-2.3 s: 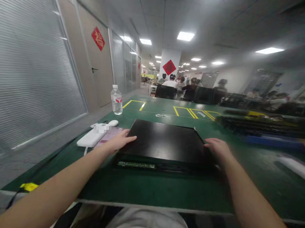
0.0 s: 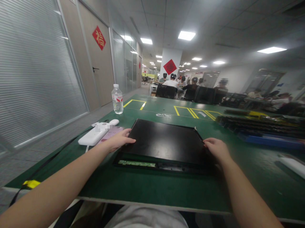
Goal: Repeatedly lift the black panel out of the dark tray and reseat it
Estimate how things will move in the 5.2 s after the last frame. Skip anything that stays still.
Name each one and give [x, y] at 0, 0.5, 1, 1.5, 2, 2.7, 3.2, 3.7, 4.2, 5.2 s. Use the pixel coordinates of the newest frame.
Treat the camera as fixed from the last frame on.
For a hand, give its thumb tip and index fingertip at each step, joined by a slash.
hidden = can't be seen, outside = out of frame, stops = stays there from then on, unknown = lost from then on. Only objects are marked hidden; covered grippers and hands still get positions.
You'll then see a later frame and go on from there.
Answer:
left hand: [139, 141]/[137, 132] [139, 142]/[137, 133] [139, 142]/[137, 132] [139, 143]/[137, 134] [138, 142]/[137, 134] [138, 142]/[137, 134] [139, 142]/[137, 134] [139, 139]/[137, 133] [136, 132]/[137, 129] [134, 140]/[133, 139]

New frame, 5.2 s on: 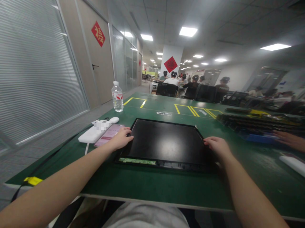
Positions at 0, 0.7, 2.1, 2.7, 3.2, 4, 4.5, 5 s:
left hand: [134, 137]/[133, 137] [137, 140]/[137, 131] [132, 155]/[144, 148] [134, 137]/[138, 134] [127, 139]/[138, 135] [127, 138]/[135, 137] [126, 138]/[132, 137] [127, 138]/[135, 135]
right hand: [206, 141]/[204, 141] [207, 142]/[204, 142] [199, 144]/[195, 142] [200, 143]/[195, 141] [200, 143]/[196, 141] [205, 146]/[201, 144] [205, 149]/[201, 143] unknown

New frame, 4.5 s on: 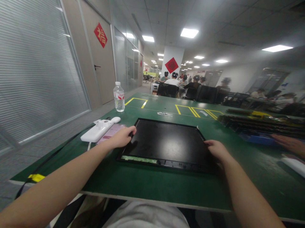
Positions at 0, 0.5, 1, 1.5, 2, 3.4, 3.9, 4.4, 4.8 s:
black flat panel: [167, 139] [167, 139] [166, 140] [166, 137] [165, 138] [165, 139] [165, 133] [170, 127] [183, 128]
left hand: [128, 138]/[133, 137] [128, 138]/[136, 135] [129, 139]/[138, 134] [133, 133]/[134, 123] [136, 131]/[133, 124] [138, 134]/[138, 128] [139, 128]/[140, 118] [131, 122]/[133, 113] [137, 124]/[139, 121]

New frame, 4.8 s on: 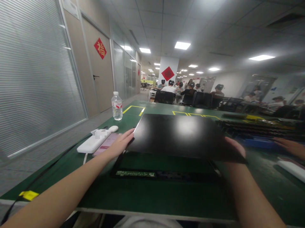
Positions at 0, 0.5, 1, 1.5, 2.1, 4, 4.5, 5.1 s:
black flat panel: [180, 135] [199, 138] [216, 141] [214, 139] [214, 138] hidden [175, 138] [161, 139]
left hand: [134, 133]/[137, 129] [139, 152]/[142, 143] [139, 154]/[142, 149] [138, 154]/[142, 149] [138, 154]/[142, 149] [131, 132]/[130, 128] [131, 134]/[134, 131] [128, 131]/[131, 127]

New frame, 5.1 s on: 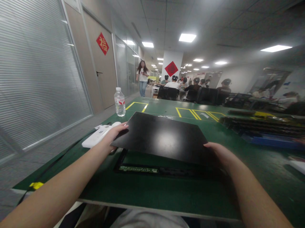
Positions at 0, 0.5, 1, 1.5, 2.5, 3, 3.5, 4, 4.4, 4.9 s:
black flat panel: [163, 136] [162, 136] [163, 138] [164, 140] [165, 142] stops
left hand: [130, 127]/[133, 122] [129, 126]/[132, 122] [132, 131]/[134, 125] [136, 133]/[137, 128] [139, 137]/[139, 134] [139, 140]/[138, 138] [139, 139]/[138, 137] [137, 136]/[138, 134] [138, 137]/[138, 136] [137, 137]/[137, 136]
right hand: [203, 147]/[200, 149] [207, 143]/[204, 140] [208, 143]/[206, 143] [210, 144]/[210, 144] [210, 145]/[209, 145] stops

